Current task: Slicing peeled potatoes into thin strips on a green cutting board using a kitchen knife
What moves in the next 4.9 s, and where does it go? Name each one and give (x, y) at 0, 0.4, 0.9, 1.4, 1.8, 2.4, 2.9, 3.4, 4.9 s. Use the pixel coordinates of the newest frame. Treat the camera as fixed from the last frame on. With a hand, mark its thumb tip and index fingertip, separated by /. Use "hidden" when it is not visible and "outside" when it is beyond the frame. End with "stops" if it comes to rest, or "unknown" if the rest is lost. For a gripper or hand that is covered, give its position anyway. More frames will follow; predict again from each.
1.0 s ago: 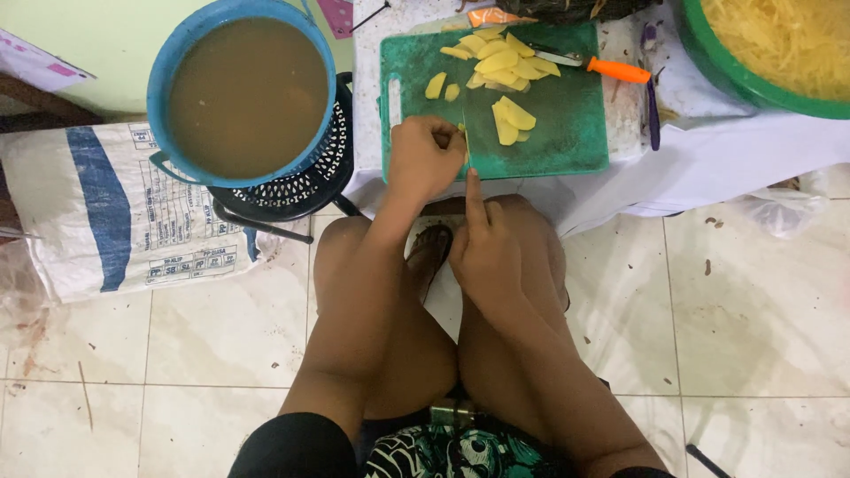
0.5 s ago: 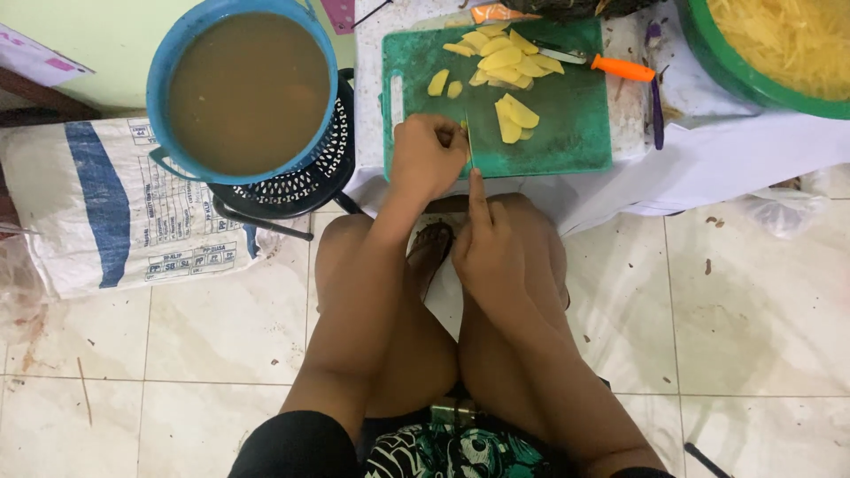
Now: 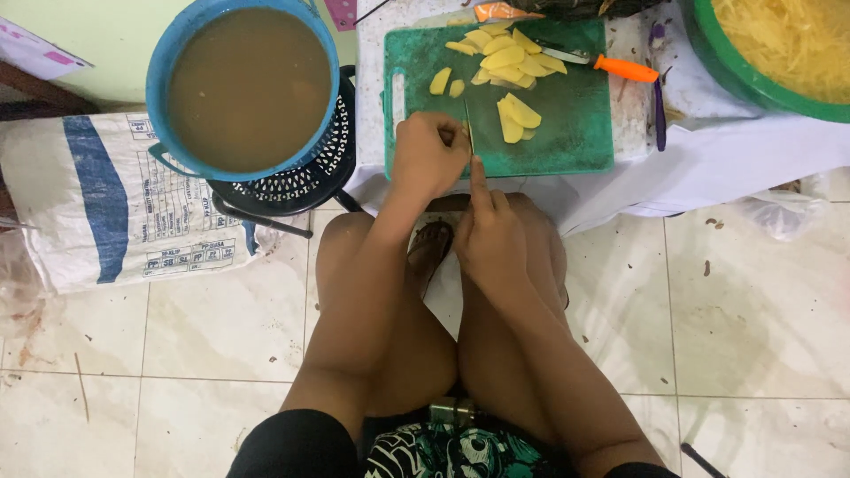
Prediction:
black-handled kitchen knife: (473, 154) (472, 157) (497, 154) (503, 150) (519, 172) (579, 130) (539, 155) (483, 162) (476, 158)
small bunch of potato slices: (518, 117) (518, 117) (518, 117) (518, 117) (518, 117) (530, 96) (537, 83) stops
left hand: (454, 133)/(462, 136) (454, 136)/(459, 138) (451, 136)/(451, 132) (483, 127)/(453, 84) (480, 94)/(459, 63) (455, 154)/(470, 119) (459, 154)/(469, 132) (462, 154)/(467, 139) (469, 158)/(464, 147)
right hand: (476, 208)/(476, 158) (472, 214)/(475, 161) (506, 215)/(494, 167) (512, 209)/(498, 166) (517, 203)/(523, 163) (617, 155)/(603, 124) (557, 193)/(558, 169) (495, 208)/(495, 168) (490, 207)/(482, 155)

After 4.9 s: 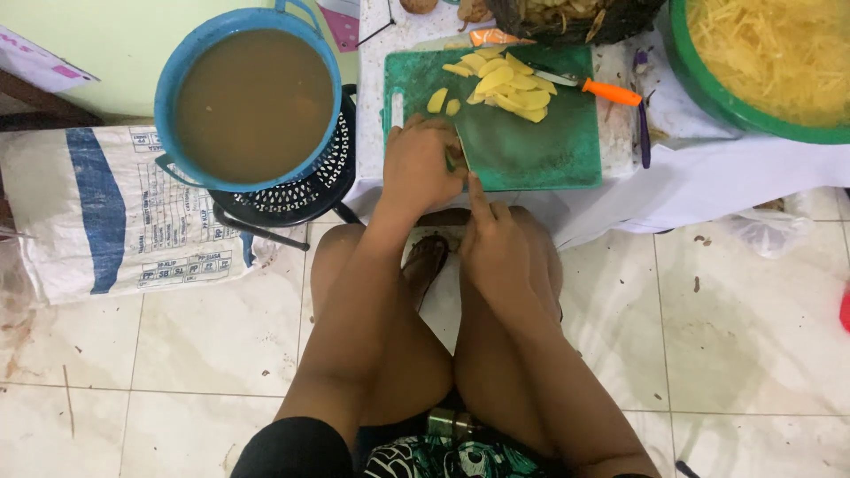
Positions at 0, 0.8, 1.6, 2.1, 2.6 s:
right hand: (482, 219)/(474, 169) (484, 223)/(472, 176) (478, 228)/(468, 178) (495, 230)/(487, 189) (479, 230)/(476, 185)

